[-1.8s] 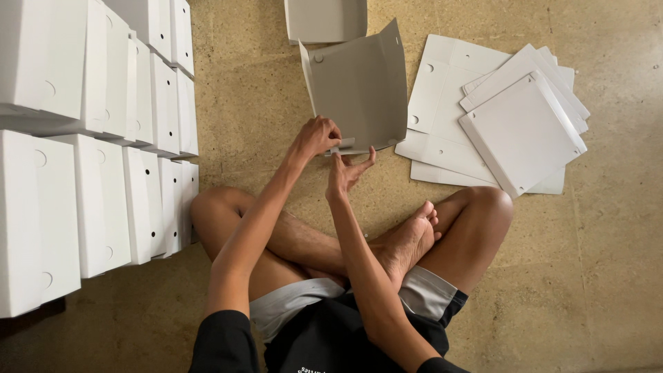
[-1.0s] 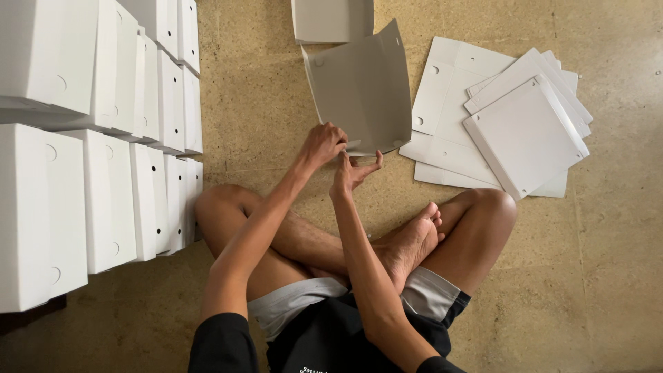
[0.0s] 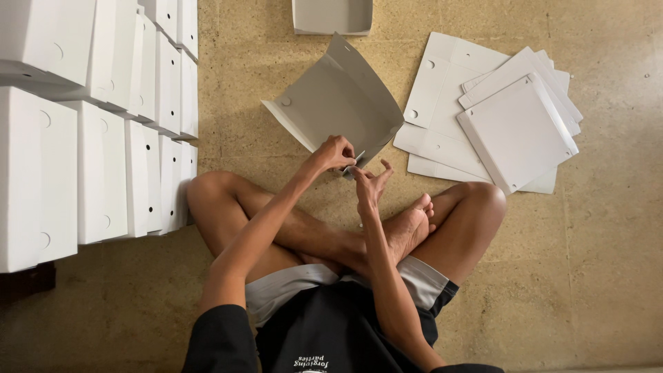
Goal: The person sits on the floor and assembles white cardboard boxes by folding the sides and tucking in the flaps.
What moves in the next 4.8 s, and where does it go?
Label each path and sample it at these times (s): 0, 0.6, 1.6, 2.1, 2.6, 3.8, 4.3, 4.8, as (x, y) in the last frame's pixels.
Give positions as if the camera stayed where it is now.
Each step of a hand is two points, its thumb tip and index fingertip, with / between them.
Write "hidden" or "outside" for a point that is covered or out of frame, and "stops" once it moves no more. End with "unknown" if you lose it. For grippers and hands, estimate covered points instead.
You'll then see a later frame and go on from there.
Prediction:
right hand: (352, 169)/(382, 160) (350, 166)/(369, 165) (353, 168)/(366, 167) (352, 172)/(362, 172) (354, 169)/(365, 169) (360, 165)/(365, 165) (359, 163)/(363, 165) (365, 171)/(359, 157)

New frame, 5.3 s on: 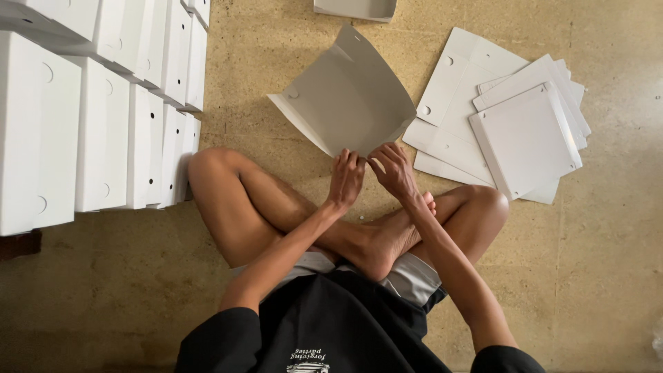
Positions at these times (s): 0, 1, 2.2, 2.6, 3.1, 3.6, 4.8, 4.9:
deep white cardboard box base: (344, 96) (360, 115) (362, 124) (358, 127) (333, 135) (328, 142) (316, 124) (315, 122)
left hand: (362, 167)/(360, 165) (307, 101)/(309, 82) (327, 92)/(325, 102) (329, 88)/(325, 97) (342, 89)/(334, 78) (373, 153)/(367, 136) (360, 149)/(358, 130) (361, 146)/(357, 123)
right hand: (367, 159)/(369, 159) (400, 90)/(408, 57) (396, 86)/(379, 81) (392, 92)/(381, 87) (380, 139)/(375, 124) (372, 181)/(380, 150) (370, 154)/(370, 146) (364, 155)/(368, 147)

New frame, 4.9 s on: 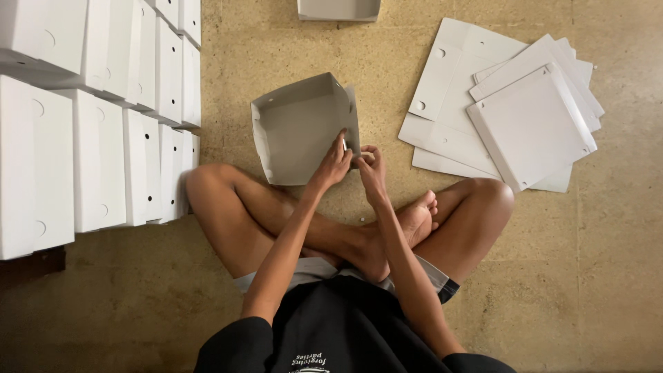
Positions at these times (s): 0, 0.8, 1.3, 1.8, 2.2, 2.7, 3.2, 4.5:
left hand: (352, 150)/(347, 127) (345, 158)/(342, 160) (345, 169)/(347, 167) (349, 169)/(348, 168) (355, 102)/(337, 77) (348, 120)/(342, 101) (351, 117)/(348, 106) (365, 155)/(362, 158)
right hand: (356, 159)/(360, 150) (341, 166)/(350, 161) (344, 169)/(349, 167) (349, 169)/(352, 168) (360, 114)/(364, 113) (359, 112)/(364, 101) (348, 107)/(357, 104) (363, 139)/(370, 138)

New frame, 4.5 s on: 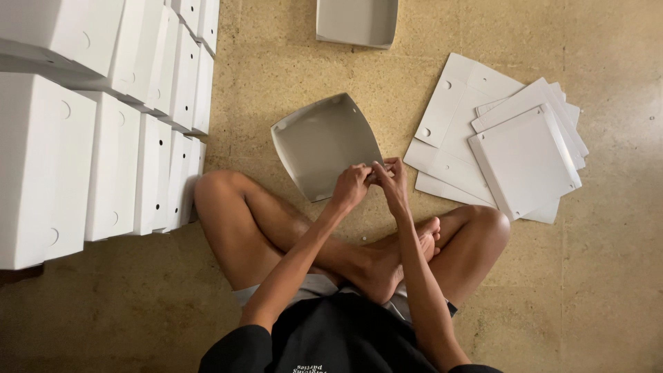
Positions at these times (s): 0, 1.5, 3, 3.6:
deep white cardboard box base: (325, 146) (341, 147) (341, 147) hidden
shallow white cardboard box lid: (356, 19) (356, 19) (369, 51) (360, 131)
left hand: (375, 176)/(371, 178) (327, 201)/(291, 136) (322, 86)/(329, 81) (325, 75)/(316, 42)
right hand: (376, 161)/(381, 160) (355, 213)/(389, 150) (408, 95)/(413, 86) (414, 96)/(430, 74)

